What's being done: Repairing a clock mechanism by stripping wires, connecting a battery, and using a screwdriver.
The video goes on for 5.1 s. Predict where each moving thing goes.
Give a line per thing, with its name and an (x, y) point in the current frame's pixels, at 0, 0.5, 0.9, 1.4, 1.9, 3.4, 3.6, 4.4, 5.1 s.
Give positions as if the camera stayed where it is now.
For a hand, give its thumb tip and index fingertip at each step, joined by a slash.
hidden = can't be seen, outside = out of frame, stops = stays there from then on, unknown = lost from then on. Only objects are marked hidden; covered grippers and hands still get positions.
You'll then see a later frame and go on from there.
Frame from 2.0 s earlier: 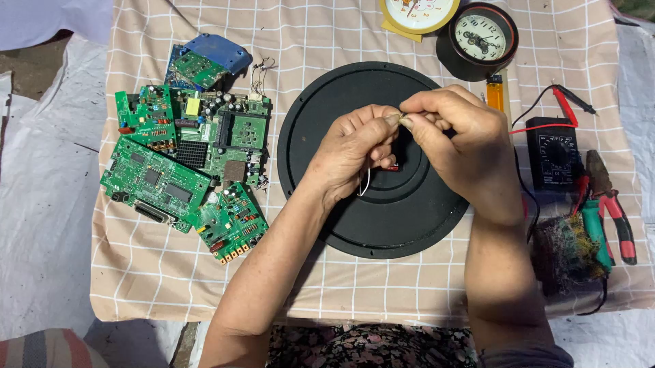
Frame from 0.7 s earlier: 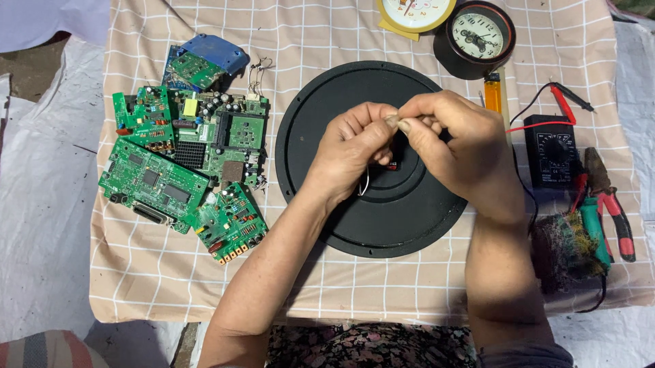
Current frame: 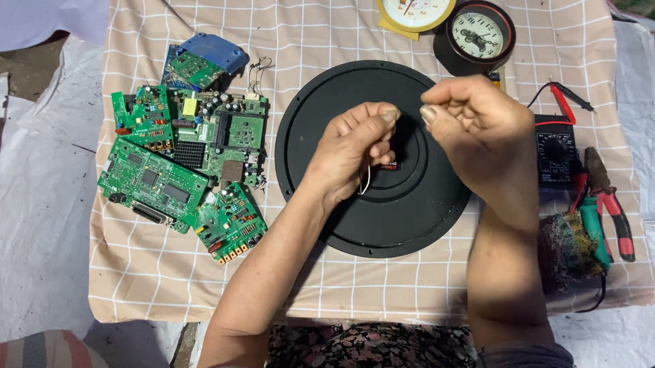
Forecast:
thin white wire: (366, 178) (368, 181) (368, 182) (368, 182) (371, 132) (374, 132) (372, 138) (379, 134) (368, 186)
left hand: (394, 115)/(392, 119) (401, 122)/(400, 129) (401, 119)/(403, 123) (403, 122)/(403, 130) (398, 118)/(401, 120) (401, 121)/(405, 120) stops
right hand: (428, 112)/(429, 99) (418, 122)/(404, 114) (420, 118)/(414, 99) (422, 121)/(405, 115) (413, 119)/(412, 118) (419, 122)/(418, 104) (419, 122)/(419, 105) (411, 119)/(421, 108) (433, 118)/(430, 101)

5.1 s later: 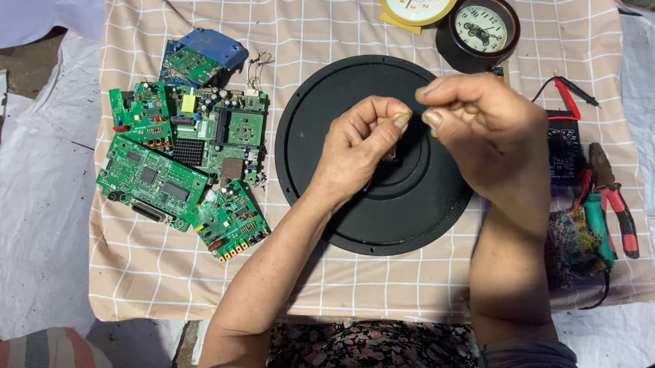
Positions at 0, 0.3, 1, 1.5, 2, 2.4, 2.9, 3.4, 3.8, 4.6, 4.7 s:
thin white wire: (367, 184) (368, 183) (372, 180) (367, 178) (413, 111) (408, 109) (403, 106) (377, 166) (384, 170) stops
left hand: (402, 119)/(407, 119) (406, 129)/(406, 129) (405, 117)/(406, 124) (396, 111)/(401, 115) (405, 119)/(409, 117) (409, 122)/(413, 113) (397, 111)/(393, 111) (397, 108)/(392, 107) (402, 111)/(395, 111) stops
right hand: (433, 114)/(430, 96) (426, 120)/(406, 120) (422, 114)/(414, 113) (434, 108)/(422, 100) (437, 114)/(423, 102) (432, 120)/(424, 110) (516, 99)/(524, 88) (589, 198)/(592, 196) (634, 235)/(635, 234) (590, 226)/(592, 226) (578, 223)/(579, 224)

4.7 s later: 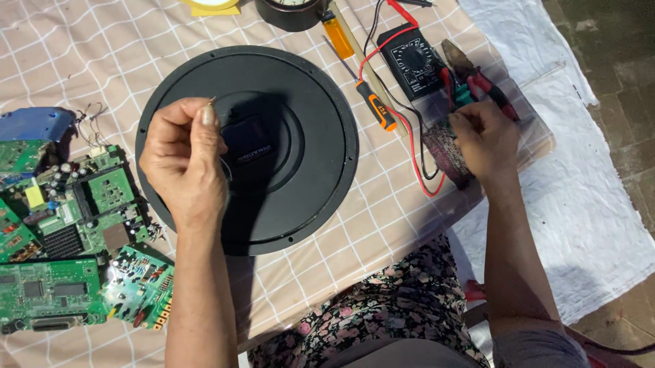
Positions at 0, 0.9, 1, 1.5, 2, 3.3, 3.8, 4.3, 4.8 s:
thin white wire: (227, 172) (229, 170) (229, 171) (230, 168) (229, 168) (225, 171) (215, 104) (204, 139) (205, 134)
left hand: (208, 109)/(206, 107) (209, 108)/(210, 108) (208, 109)/(209, 107) (208, 109)/(210, 109) (206, 108)/(209, 106) (205, 110)/(207, 109) (209, 111)/(209, 108) (218, 115)/(221, 113) (216, 111)/(218, 104)
right hand: (454, 118)/(456, 118) (389, 145)/(389, 137) (391, 145)/(391, 138) (469, 126)/(471, 123) (455, 141)/(457, 140) (472, 117)/(474, 108) (358, 61)/(361, 53) (366, 83)/(377, 94) (375, 68)/(373, 66)

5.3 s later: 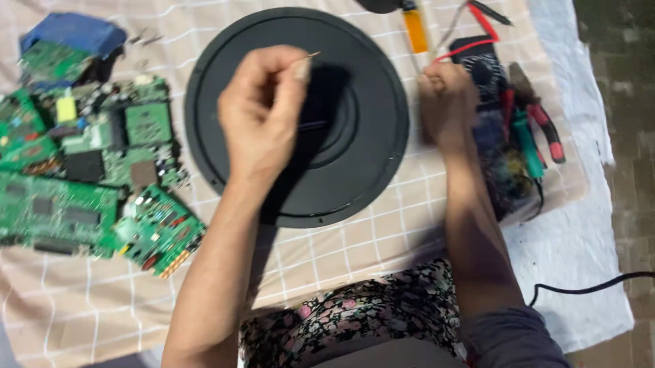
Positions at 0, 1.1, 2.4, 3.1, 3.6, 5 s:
thin white wire: (311, 56) (260, 134) (256, 86) (259, 87) (281, 91) (286, 98)
left hand: (299, 66)/(301, 65) (245, 69)/(241, 72) (251, 91)/(246, 90) (254, 93)/(249, 89) (268, 97)/(271, 94) (277, 100)/(276, 99)
right hand: (423, 79)/(425, 78) (428, 76)/(432, 70) (415, 79)/(419, 77) (413, 79)/(417, 78) (412, 80)/(413, 75) (432, 33)/(430, 33)

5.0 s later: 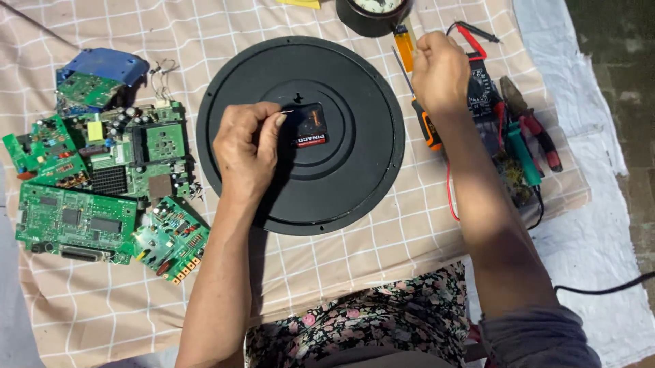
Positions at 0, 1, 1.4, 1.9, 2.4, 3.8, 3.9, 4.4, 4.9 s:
thin white wire: (286, 112) (286, 113) (289, 113) (295, 114) (311, 121) (314, 124) (314, 125) (317, 126) (304, 131)
orange lighter: (404, 47) (416, 38) (359, 92) (360, 101) (346, 123) (337, 128) (337, 128) (338, 124) (344, 117)
left hand: (277, 115)/(277, 113) (280, 117)/(281, 114) (283, 117)/(283, 113) (289, 115)/(288, 110) (307, 123)/(306, 117) (308, 125)/(308, 116) (309, 126)/(309, 117) (310, 126)/(310, 118) (298, 127)/(299, 123)
right hand: (422, 51)/(420, 51) (431, 47)/(422, 23) (343, 102)/(364, 67) (344, 104)/(358, 91) (349, 103)/(347, 131) (343, 106)/(341, 147) (343, 105)/(340, 145) (347, 101)/(339, 137) (354, 96)/(344, 131)

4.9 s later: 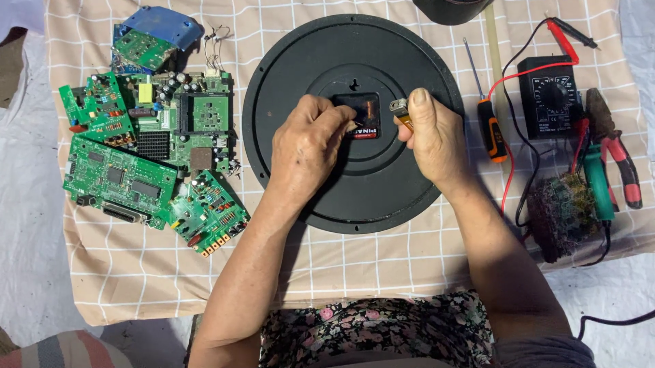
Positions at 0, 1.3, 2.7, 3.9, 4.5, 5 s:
thin white wire: (356, 124) hidden (373, 119) (375, 122) (375, 122) (360, 118)
orange lighter: (403, 113) (401, 113) (398, 124) (395, 130) (394, 129) (404, 118)
left hand: (350, 118)/(352, 113) (348, 127)/(348, 122) (368, 121)/(368, 109) (370, 124)/(371, 112) (371, 123)/(372, 111) (357, 120)/(356, 109)
right hand: (419, 91)/(399, 128) (419, 93)/(398, 123) (411, 100)/(394, 139) (408, 105)/(389, 141) (408, 102)/(389, 140) (424, 92)/(396, 127)

